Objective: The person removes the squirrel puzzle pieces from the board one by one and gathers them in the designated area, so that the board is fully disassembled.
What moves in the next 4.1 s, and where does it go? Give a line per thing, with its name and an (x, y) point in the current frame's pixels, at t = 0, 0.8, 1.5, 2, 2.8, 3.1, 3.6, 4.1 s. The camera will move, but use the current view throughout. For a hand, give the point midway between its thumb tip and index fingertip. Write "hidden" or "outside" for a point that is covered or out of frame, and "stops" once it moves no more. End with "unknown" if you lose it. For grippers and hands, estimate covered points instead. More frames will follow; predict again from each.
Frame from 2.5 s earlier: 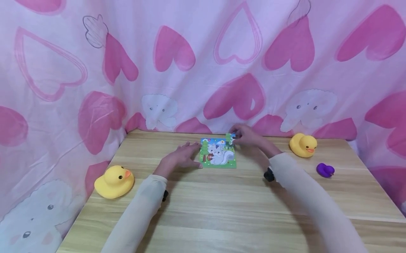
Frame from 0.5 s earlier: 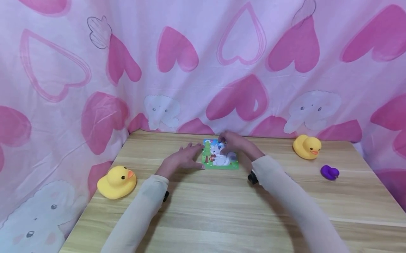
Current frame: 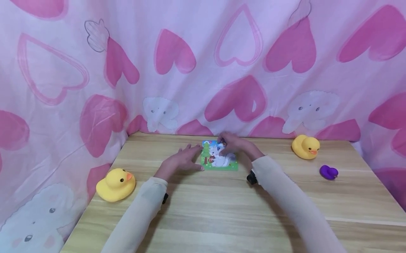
blue sky puzzle piece: (218, 144) (218, 144) (218, 145) (228, 142) (256, 148) (255, 148) hidden hidden
right hand: (220, 149) (220, 148) (220, 148) (230, 145) (260, 149) (258, 149) (239, 148) (230, 151)

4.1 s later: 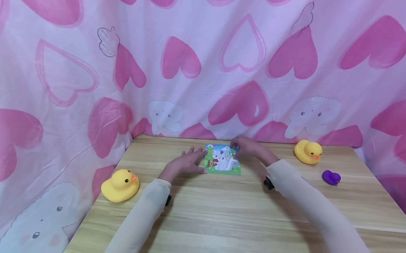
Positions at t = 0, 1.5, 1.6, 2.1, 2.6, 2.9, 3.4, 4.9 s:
sky and trees corner puzzle piece: (233, 149) (234, 149) (234, 148) (257, 146) (271, 152) stops
right hand: (233, 154) (233, 151) (235, 149) (259, 147) (273, 152) (275, 152) (266, 147) (215, 158)

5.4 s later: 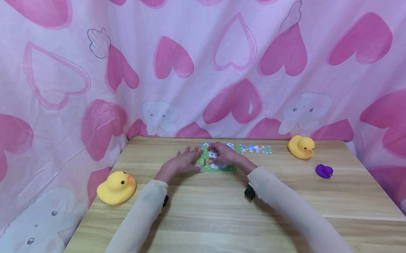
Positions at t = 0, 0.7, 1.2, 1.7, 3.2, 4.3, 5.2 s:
tree and acorn puzzle piece: (207, 156) (208, 156) (209, 155) (210, 154) (245, 160) hidden hidden
right hand: (210, 156) (209, 157) (208, 157) (207, 157) (245, 162) (224, 160) (218, 155)

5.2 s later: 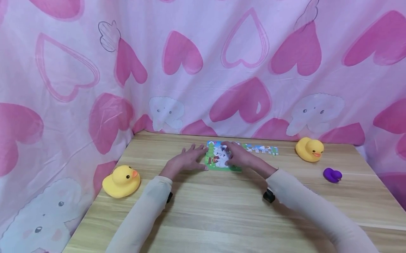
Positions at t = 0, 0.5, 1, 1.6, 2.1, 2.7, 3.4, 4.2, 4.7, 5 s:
white squirrel body puzzle piece: (224, 155) (224, 155) (224, 154) (225, 152) (254, 150) (263, 161) (263, 162) hidden hidden hidden
right hand: (224, 154) (224, 154) (224, 154) (227, 152) (255, 152) (267, 161) (259, 156) (234, 158) (233, 155) (231, 156)

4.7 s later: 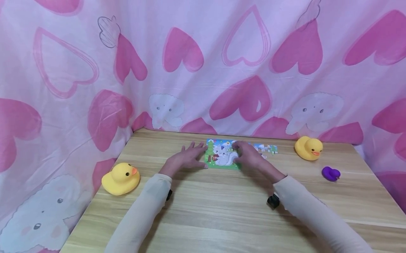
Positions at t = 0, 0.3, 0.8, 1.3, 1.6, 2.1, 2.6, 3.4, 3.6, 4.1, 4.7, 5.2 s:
squirrel tail puzzle piece: (234, 155) (234, 154) (233, 153) (233, 153) (233, 152) (237, 151) (265, 156) (277, 161) stops
right hand: (233, 154) (231, 154) (232, 154) (233, 153) (234, 154) (240, 152) (269, 156) (280, 163) (280, 163) (278, 162) (246, 156) (217, 158)

